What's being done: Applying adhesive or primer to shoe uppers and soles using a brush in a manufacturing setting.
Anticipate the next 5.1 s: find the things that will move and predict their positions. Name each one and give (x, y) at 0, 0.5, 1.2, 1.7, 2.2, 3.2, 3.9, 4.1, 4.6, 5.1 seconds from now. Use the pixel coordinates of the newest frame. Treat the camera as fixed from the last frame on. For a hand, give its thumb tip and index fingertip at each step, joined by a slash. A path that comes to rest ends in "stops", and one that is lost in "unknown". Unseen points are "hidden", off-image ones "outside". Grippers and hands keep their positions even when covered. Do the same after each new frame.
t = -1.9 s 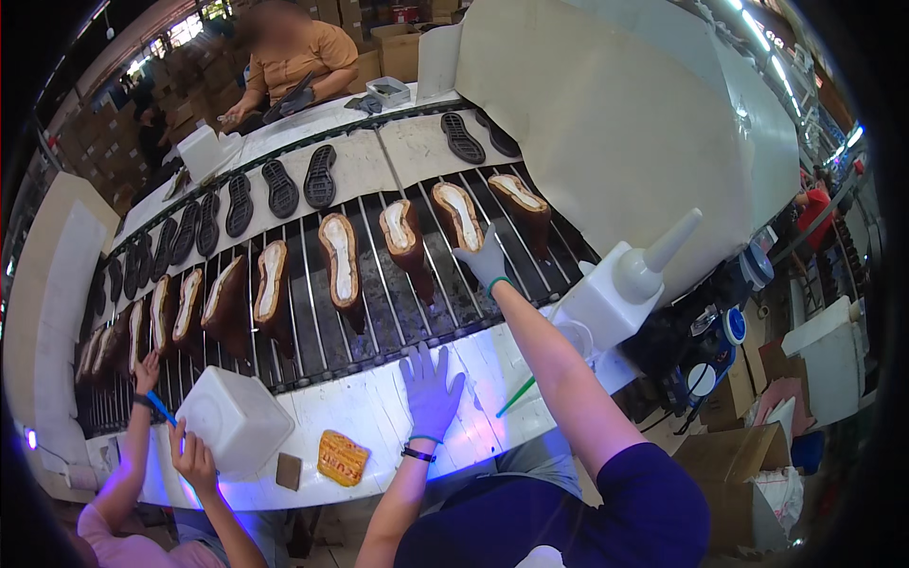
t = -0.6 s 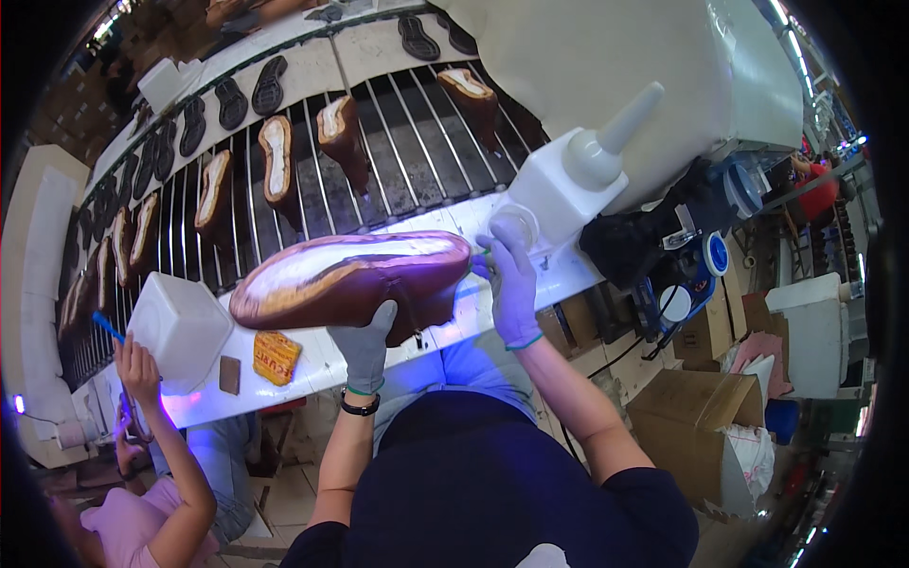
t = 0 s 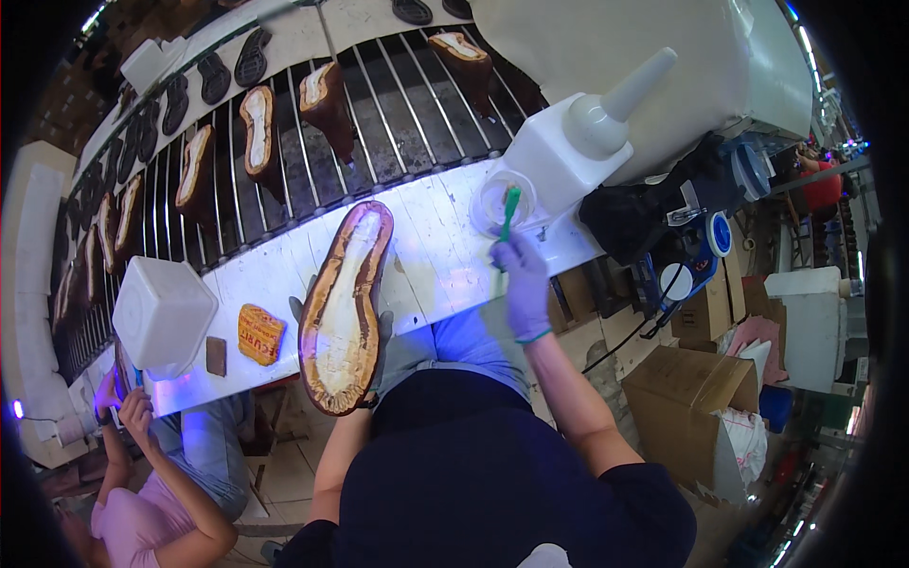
brown leather ankle boot: (345, 307) (345, 306) (370, 309) (392, 307) (399, 305) (397, 302) (383, 303) (389, 296) (385, 298) (385, 310)
green toothbrush: (507, 224) (520, 216) (520, 225) (415, 250) (381, 273) (406, 221) (368, 341) (388, 314) (358, 341) (346, 365)
left hand: (378, 314)/(332, 294) (390, 315)/(341, 291) (380, 319)/(384, 293) (358, 313)/(387, 284) (365, 292)/(400, 268) (378, 307)/(403, 280) (401, 309)/(361, 272) (397, 311)/(367, 266) (422, 300)/(377, 261) (418, 331)/(389, 263)
right hand: (499, 244)/(495, 228) (538, 228)/(546, 224) (539, 227)/(528, 231) (484, 263)/(469, 246) (452, 286)/(440, 265) (453, 235)/(448, 221) (455, 315)/(440, 307) (462, 307)/(450, 291) (451, 321)/(432, 300) (452, 326)/(427, 307)

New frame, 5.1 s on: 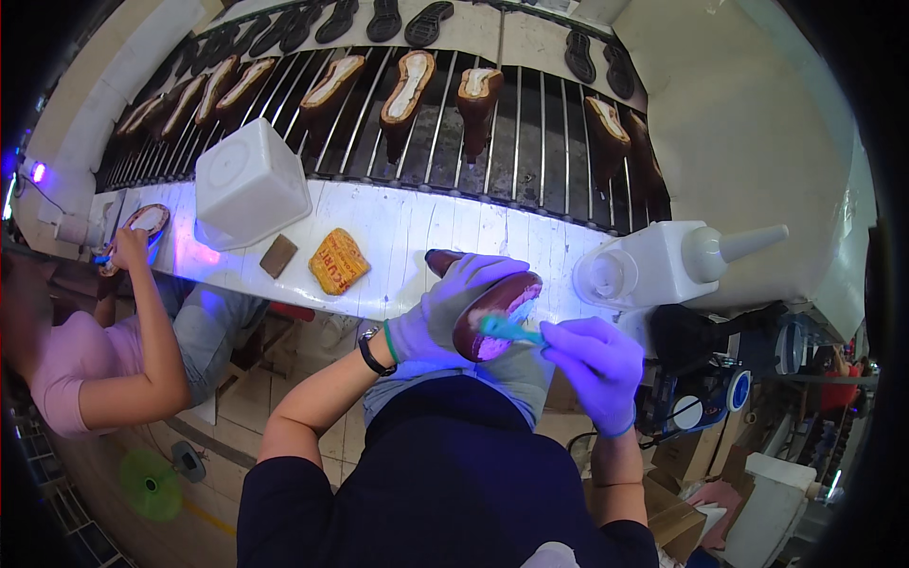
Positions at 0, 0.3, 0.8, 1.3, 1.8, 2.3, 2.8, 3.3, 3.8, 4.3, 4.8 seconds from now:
brown leather ankle boot: (493, 308) (495, 284) (510, 260) (446, 216) (415, 267) (485, 288) (517, 281) (529, 287) (528, 288) (528, 290) (530, 282)
green toothbrush: (523, 334) (566, 285) (553, 245) (619, 291) (610, 292) (641, 256) (578, 315) (594, 247) (617, 197) (615, 209) (596, 284)
left hand: (506, 340)/(524, 271) (502, 338)/(527, 249) (498, 318)/(536, 254) (449, 261)/(452, 221) (398, 246)/(429, 234) (468, 233)/(497, 247) (508, 230)/(525, 234) (539, 267)/(537, 236) (547, 301)/(532, 230) (538, 289)/(536, 233) (544, 261)/(545, 231)
right hand: (551, 350)/(547, 324) (583, 318)/(585, 289) (591, 274)/(582, 248) (624, 313)/(629, 302) (614, 315)/(616, 307) (641, 285)/(629, 273) (598, 339)/(596, 313) (614, 276)/(612, 249) (634, 236)/(633, 211) (643, 242)/(637, 217) (634, 298)/(625, 274)

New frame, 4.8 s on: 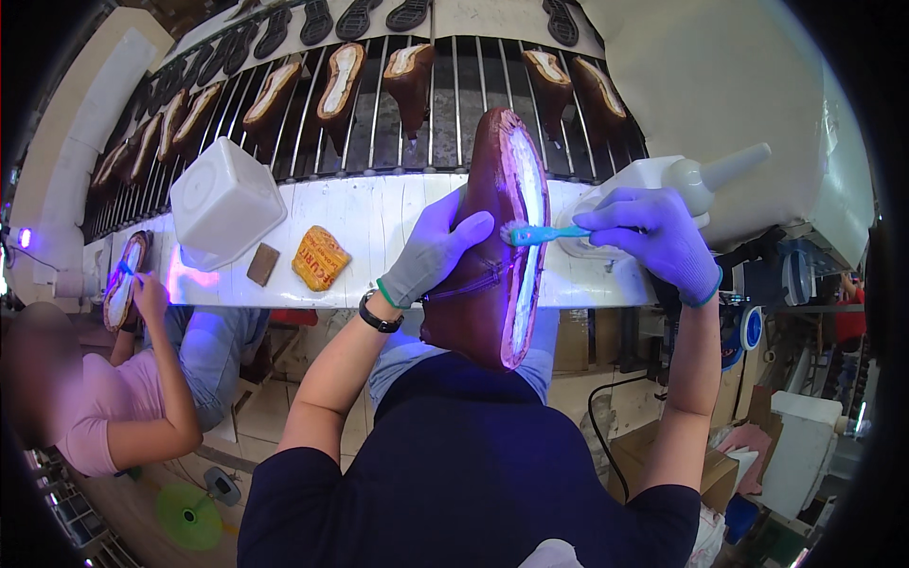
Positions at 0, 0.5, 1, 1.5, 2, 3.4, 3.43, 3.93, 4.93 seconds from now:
brown leather ankle boot: (493, 244) (488, 239) (452, 236) (450, 234) (450, 234) (450, 234) (450, 234) (461, 242) (490, 249)
green toothbrush: (554, 233) (550, 271) (597, 219) (594, 246) (600, 254) (614, 263) (614, 261) (556, 264) (551, 271)
left hand: (492, 219)/(495, 189) (475, 202)/(485, 187) (457, 206)/(438, 171) (447, 217)/(455, 183) (448, 221)/(452, 204) (405, 199)/(396, 183) (414, 203)/(402, 189) (448, 195)/(447, 198) (478, 202)/(485, 190)
right hand: (600, 241)/(583, 217) (592, 265)/(576, 248) (607, 221)/(586, 206) (602, 251)/(585, 234) (606, 259)/(590, 239) (619, 271)/(606, 252) (619, 272)/(606, 253) (575, 284)/(571, 271) (581, 279)/(575, 263)

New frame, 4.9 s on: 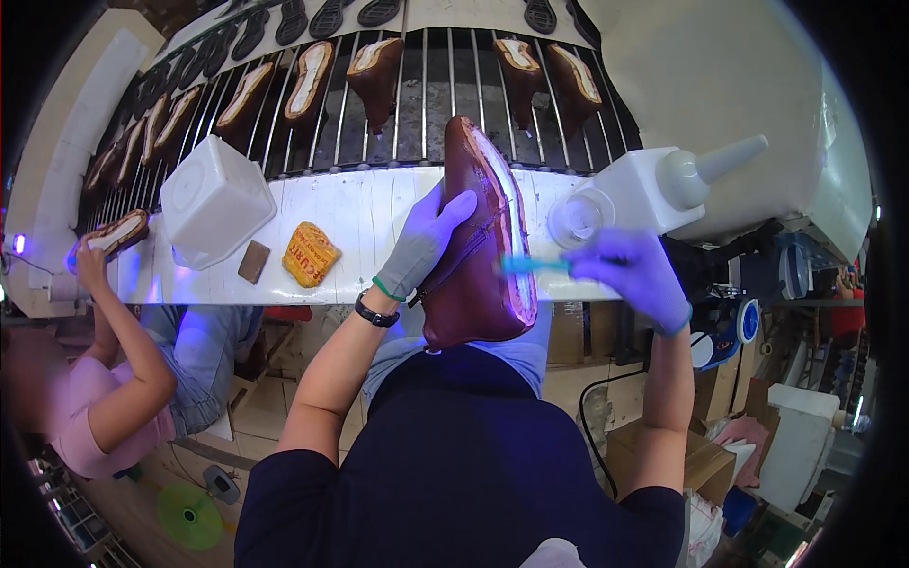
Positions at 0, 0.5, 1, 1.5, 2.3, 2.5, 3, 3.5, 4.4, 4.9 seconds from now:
brown leather ankle boot: (481, 241) (477, 261) (482, 298) (482, 309) (449, 250) (418, 222) (403, 194) (411, 196) (513, 205) (436, 62)
green toothbrush: (544, 264) (550, 284) (545, 279) (561, 280) (566, 240) (625, 224) (640, 227) (603, 236) (596, 256) (596, 256)
left hand: (468, 194)/(476, 181) (472, 196)/(490, 207) (517, 287)/(527, 250) (526, 331)/(541, 322) (481, 261)/(496, 226) (460, 210)/(498, 165) (419, 176)/(434, 159) (395, 168)/(411, 149) (455, 253)/(454, 230) (448, 266)/(430, 272)
right hand: (575, 272)/(569, 256) (582, 289)/(570, 268) (572, 282)/(558, 259) (581, 281)/(568, 260) (602, 251)/(595, 235) (642, 252)/(641, 240) (654, 254)/(653, 242) (619, 252)/(623, 256) (536, 240)/(531, 219) (419, 97)/(436, 85)

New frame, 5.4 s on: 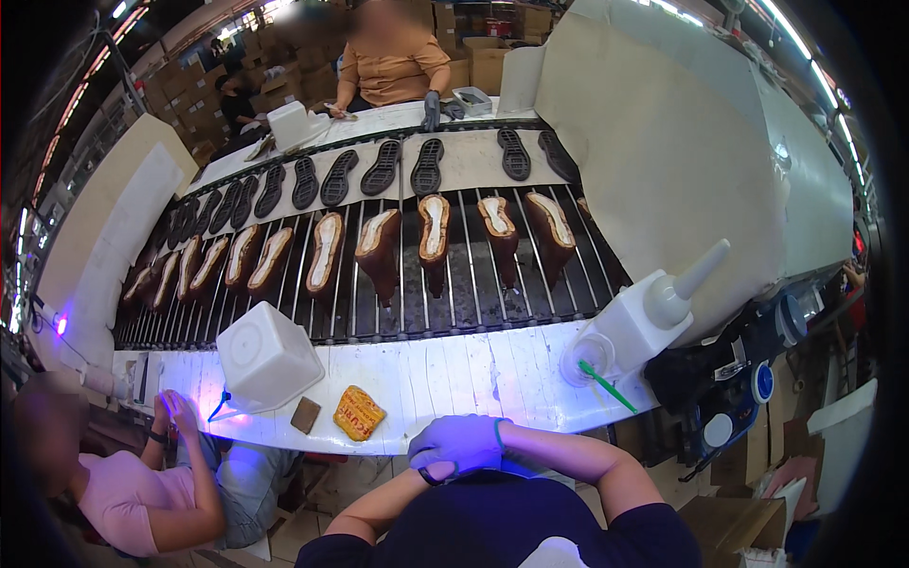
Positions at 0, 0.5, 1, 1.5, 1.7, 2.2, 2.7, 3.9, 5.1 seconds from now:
brown leather ankle boot: (551, 230) (551, 230) (551, 230) (541, 225) (538, 226) (500, 337) (452, 393) (463, 416) (493, 425)
green toothbrush: (606, 386) (606, 386) (606, 386) (606, 386) (606, 386) (606, 386) (598, 369) (597, 365) (527, 419)
left hand: (507, 445)/(507, 426) (526, 418)/(528, 398) (483, 415)/(482, 400) (486, 422)/(488, 411) (487, 422)/(490, 412) (502, 372)/(492, 340) (455, 395)/(465, 375) (444, 418)/(467, 400) (499, 424)/(480, 399)
right hand: (429, 473)/(421, 462) (451, 457)/(439, 445) (542, 240)/(553, 227) (538, 238)/(561, 236) (542, 237)/(566, 231) (562, 350)/(567, 281) (609, 386)/(615, 380) (606, 379)/(608, 378) (542, 433)/(536, 416)

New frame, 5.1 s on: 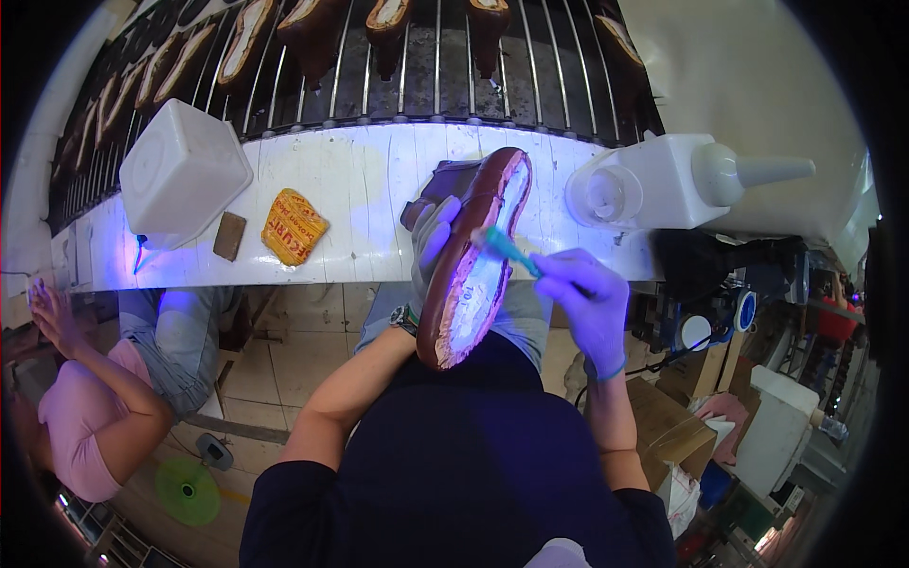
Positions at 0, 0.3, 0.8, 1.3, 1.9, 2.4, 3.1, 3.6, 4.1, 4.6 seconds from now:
brown leather ankle boot: (470, 257) (474, 258) (477, 255) (481, 252) (486, 258) (508, 233) (500, 148) (483, 202) (492, 193) (487, 223)
green toothbrush: (517, 256) (542, 185) (543, 194) (517, 274) (531, 285) (542, 250) (631, 183) (606, 214) (629, 224) (566, 203)
left hand: (477, 256)/(454, 215) (487, 248)/(463, 210) (497, 263)/(466, 216) (503, 260)/(462, 218) (510, 258)/(503, 202) (498, 301)/(529, 202) (492, 184)/(491, 139) (493, 182)/(468, 159) (483, 275)/(485, 172) (470, 309)/(459, 197)
right hand: (539, 284)/(536, 259) (555, 214)/(555, 198) (556, 229)/(552, 218) (540, 301)/(535, 272) (552, 313)/(549, 281) (591, 272)/(583, 241) (650, 222)/(648, 198) (615, 236)/(621, 232) (633, 241)/(622, 224) (591, 222)/(584, 207)

